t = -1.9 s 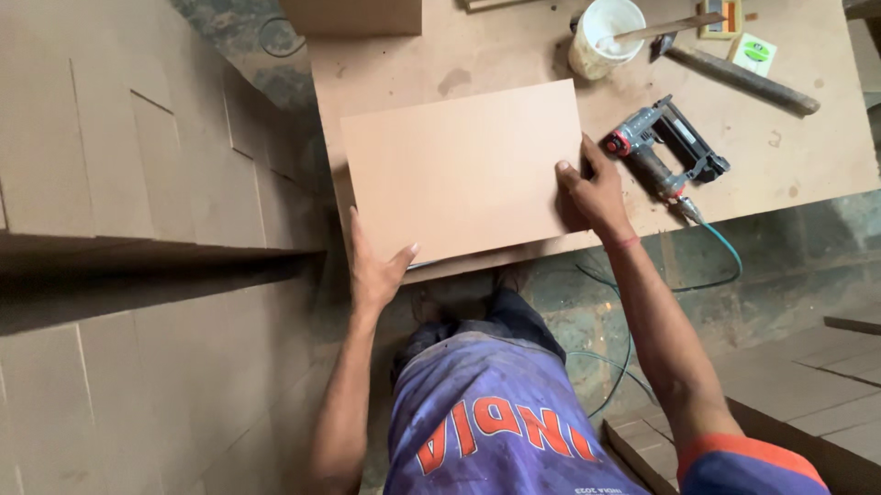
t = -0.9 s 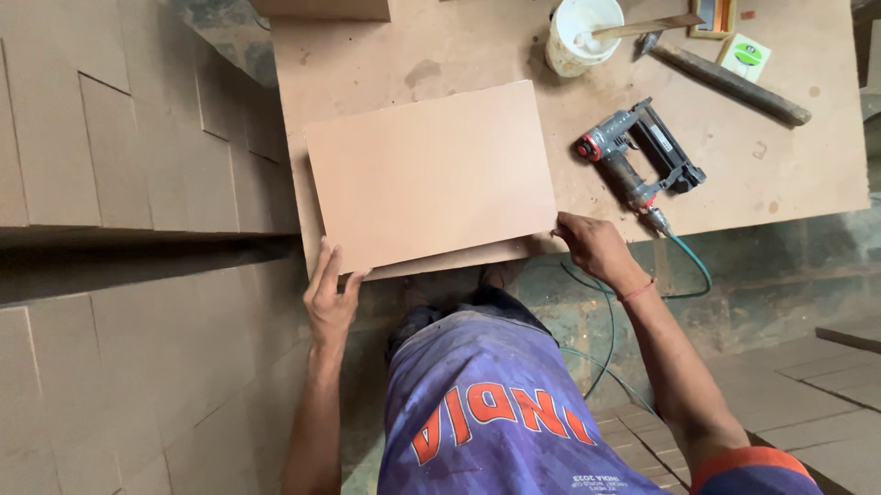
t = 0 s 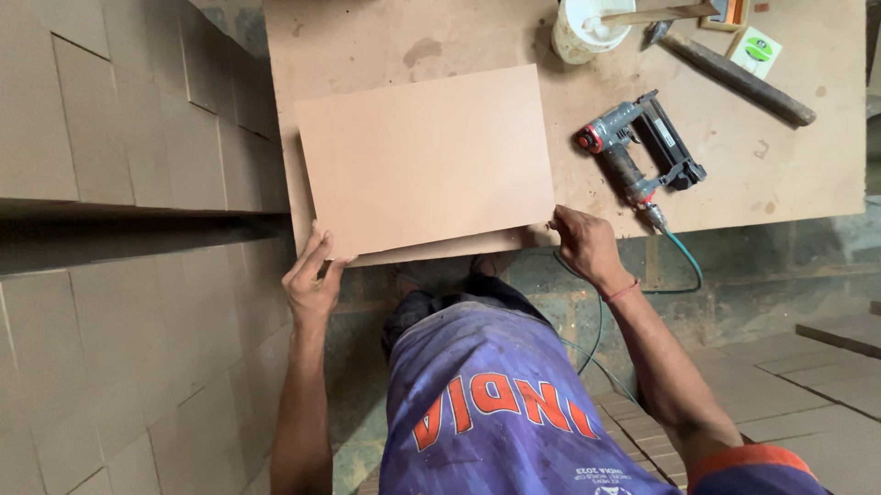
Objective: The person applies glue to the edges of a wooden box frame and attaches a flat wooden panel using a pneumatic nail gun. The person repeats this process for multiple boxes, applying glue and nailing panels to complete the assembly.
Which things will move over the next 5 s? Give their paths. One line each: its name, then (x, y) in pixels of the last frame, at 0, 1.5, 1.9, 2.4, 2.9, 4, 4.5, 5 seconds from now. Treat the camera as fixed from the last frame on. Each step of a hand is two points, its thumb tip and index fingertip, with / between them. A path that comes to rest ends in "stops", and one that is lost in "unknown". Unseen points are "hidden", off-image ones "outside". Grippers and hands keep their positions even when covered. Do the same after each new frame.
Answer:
wooden box with flat top panel: (427, 161) (431, 155) (434, 159) (440, 156) (446, 156) (438, 156) (438, 150) (431, 143)
red and grey pneumatic nail gun: (637, 148) (582, 235) (585, 238) (545, 245) (527, 250) (439, 260) (428, 259) (396, 259)
left hand: (346, 255)/(328, 233) (356, 245)/(338, 224) (361, 248)/(343, 226) (369, 246)/(350, 225) (375, 247)/(356, 226) (360, 250)/(353, 238) (356, 263)/(358, 238) (350, 276)/(355, 232)
right hand: (555, 224)/(553, 217) (579, 247)/(589, 267) (580, 251)/(592, 272) (544, 263)/(556, 278) (527, 269)/(538, 279) (442, 280)/(457, 285) (434, 279)/(450, 285) (399, 281)/(418, 281)

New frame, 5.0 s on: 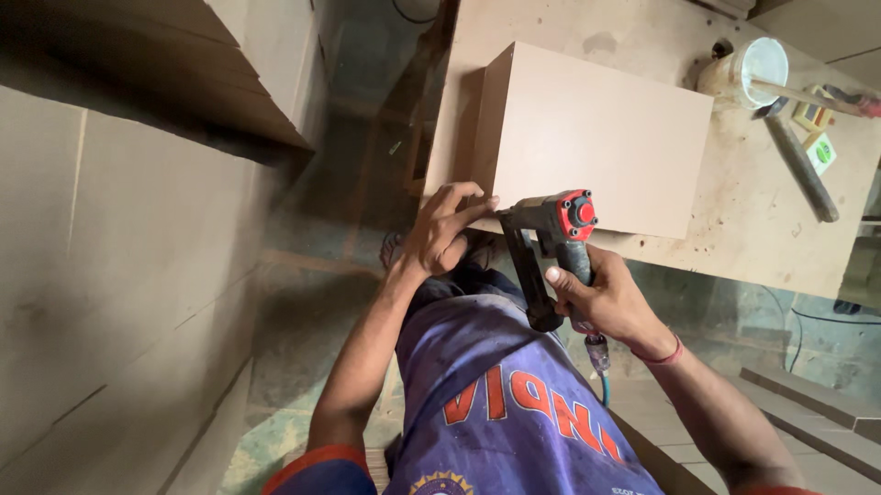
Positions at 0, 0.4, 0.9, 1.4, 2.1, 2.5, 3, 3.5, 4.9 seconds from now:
wooden box with flat top panel: (597, 143) (592, 144) (587, 136) (537, 123) (520, 142) (512, 137) (509, 145) (528, 163) (530, 169)
red and grey pneumatic nail gun: (553, 247) (564, 244) (690, 230) (745, 258) (755, 211) (753, 179) (745, 179) (704, 190) (743, 201)
left hand: (460, 240)/(492, 199) (459, 241)/(489, 200) (463, 200)/(472, 192) (518, 161)/(517, 103) (654, 169)/(655, 142) (654, 164)/(655, 145) (657, 164)/(660, 142) (551, 49)/(510, 3) (502, 30)/(471, 26)
right hand: (548, 270)/(553, 274) (556, 267)/(562, 272) (674, 243)/(670, 259) (727, 274)/(729, 272) (745, 235)/(746, 235) (744, 197)/(748, 205) (740, 197)/(752, 210) (670, 212)/(702, 194) (660, 174)/(653, 156)

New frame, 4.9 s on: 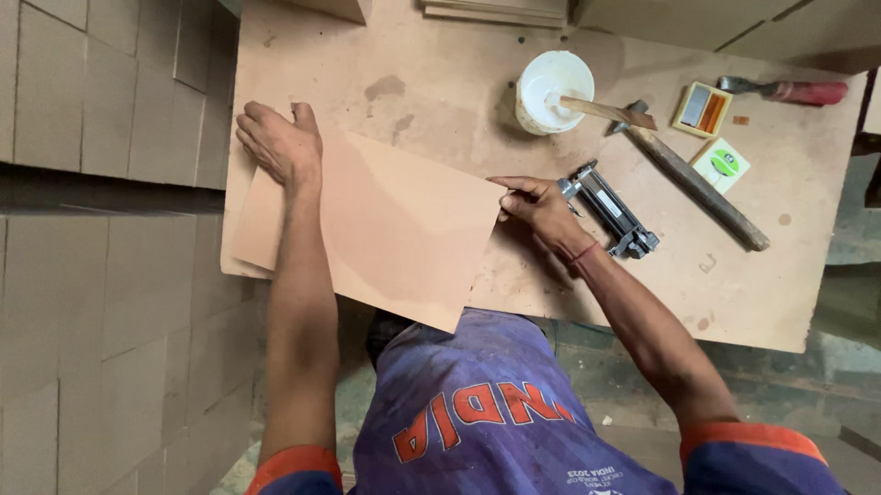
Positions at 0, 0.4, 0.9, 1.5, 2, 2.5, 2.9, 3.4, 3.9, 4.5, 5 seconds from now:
wooden box with flat top panel: (369, 220) (375, 219) (368, 218) (359, 214) (360, 209) (359, 206) (359, 207) (368, 189) (367, 194) (370, 185) (371, 184)
red and grey pneumatic nail gun: (606, 210) (606, 210) (606, 210) (578, 210) (553, 207) (554, 199) (572, 197) (554, 211) (558, 211) (554, 230) (547, 266)
left hand: (299, 107)/(266, 114) (368, 110)/(310, 80) (497, 218)/(488, 183) (496, 220)/(484, 182) (491, 210)/(486, 180) (493, 211)/(486, 181) (494, 209)/(487, 180) (494, 227)/(493, 195) (488, 233)/(486, 198) (485, 263)/(477, 226) (475, 298)/(466, 260)
right hand: (502, 201)/(494, 183) (505, 197)/(496, 183) (503, 198)/(495, 186) (567, 232)/(594, 189) (539, 232)/(584, 219) (539, 221)/(563, 191) (559, 221)/(610, 213) (544, 231)/(583, 218) (550, 234)/(606, 223) (545, 255)/(583, 238) (542, 294)/(575, 275)

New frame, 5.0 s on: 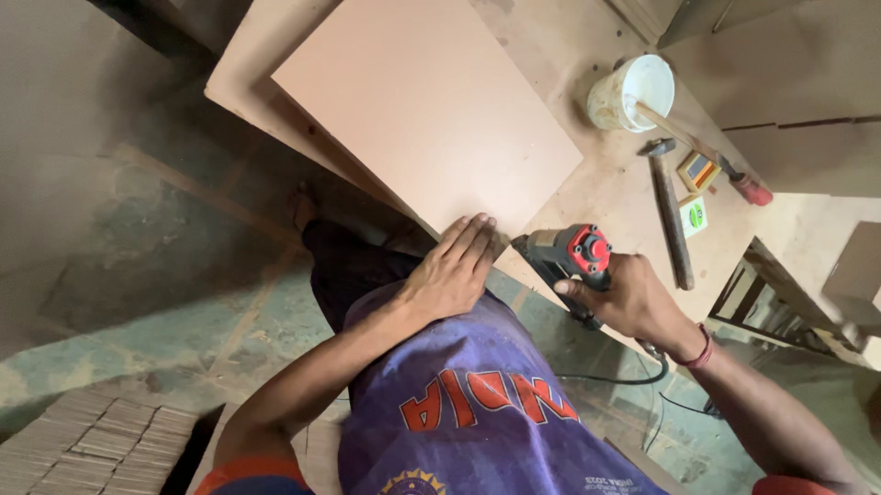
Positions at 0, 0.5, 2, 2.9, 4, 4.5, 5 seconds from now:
wooden box with flat top panel: (427, 107) (430, 111) (411, 39) (441, 35) (457, 34) (466, 39) (461, 40)
red and grey pneumatic nail gun: (570, 267) (567, 268) (629, 127) (561, 217) (517, 189) (490, 197) (472, 199)
left hand: (482, 271)/(492, 231) (493, 282)/(498, 238) (365, 19)/outside (447, 189)/(469, 178) (417, 178)/(431, 173) (395, 179)/(411, 172) (380, 177)/(393, 171)
right hand: (562, 290)/(589, 284) (558, 292)/(566, 267) (546, 162)/(555, 174) (541, 245)/(528, 282) (498, 225)/(498, 271) (474, 235)/(482, 281) (454, 233)/(469, 289)

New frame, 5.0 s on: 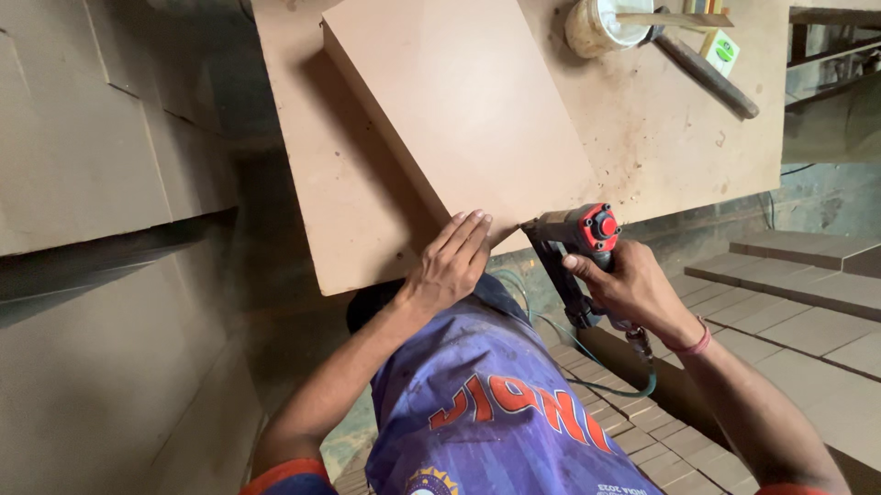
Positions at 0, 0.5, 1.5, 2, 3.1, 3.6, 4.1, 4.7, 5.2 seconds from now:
wooden box with flat top panel: (461, 99) (477, 104) (490, 68) stops
red and grey pneumatic nail gun: (575, 253) (561, 279) (630, 186) (622, 155) (640, 155) stops
small yellow nail box: (705, 8) (705, 8) (705, 8) (705, 8) (694, 51) (740, 65) (713, 62) (726, 3) outside
bunch of orange nail strips: (725, 5) (725, 5) (725, 5) (725, 5) (722, 46) (791, 73) (709, 99) (762, 151) (753, 98)
left hand: (479, 250)/(482, 235) (490, 282)/(489, 234) (575, 265)/(552, 265) (592, 233)/(567, 241) (648, 140)/(620, 135) (724, 82)/(723, 61) (701, 78)/(688, 68) (718, 10)/outside (649, 163)/(650, 147)
right hand: (565, 259)/(603, 288) (550, 294)/(579, 303) (677, 162)/(631, 175) (688, 69)/(689, 76) (670, 68)/(723, 27) (777, 80)/(739, 60) (689, 97)/(681, 85) (715, 153)/(697, 153) (691, 117)/(693, 114)

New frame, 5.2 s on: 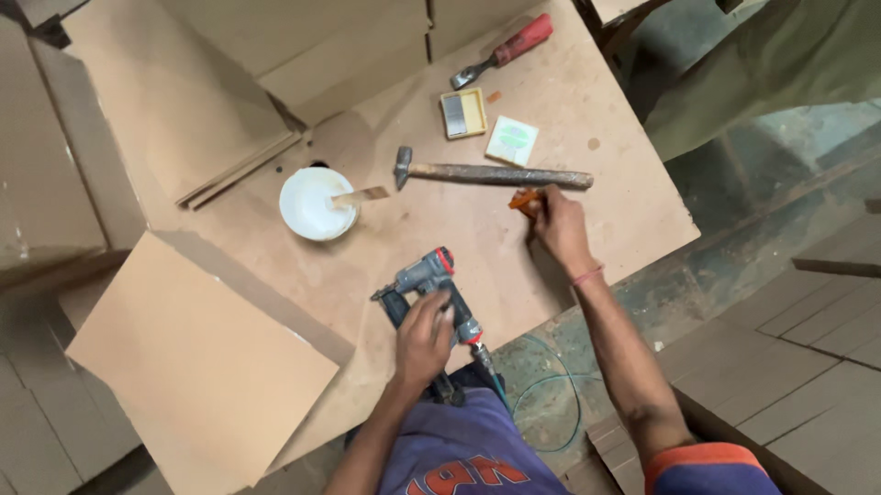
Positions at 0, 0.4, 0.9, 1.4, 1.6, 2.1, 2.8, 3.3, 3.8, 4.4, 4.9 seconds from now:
red and grey pneumatic nail gun: (429, 296) (429, 296) (429, 296) (429, 296) (429, 296) (429, 296) (461, 289) (465, 285) (453, 277) (440, 263) (447, 255)
bunch of orange nail strips: (527, 202) (505, 222) (500, 240) stops
single orange nail strip: hidden hidden hidden (466, 294) (439, 380) (430, 409) (432, 298) (429, 282) (415, 284) (396, 269) (395, 264)
left hand: (449, 313)/(446, 295) (419, 398)/(418, 392) (450, 393)/(450, 383) (452, 373)/(463, 364) (451, 378)/(453, 374) (425, 397)/(435, 395) (466, 352)/(458, 352) (489, 361)/(488, 367) (491, 371)/(487, 370) (449, 353)/(462, 355) (451, 352)/(441, 332)
right hand: (533, 202)/(537, 195) (551, 202)/(551, 194) (572, 183)/(565, 195) (475, 286)/(474, 283) (460, 379)/(443, 392) (454, 397)/(437, 399) (442, 281)/(438, 263) (429, 263)/(422, 246) (421, 253)/(423, 237) (442, 262)/(445, 261) (435, 265)/(437, 265)

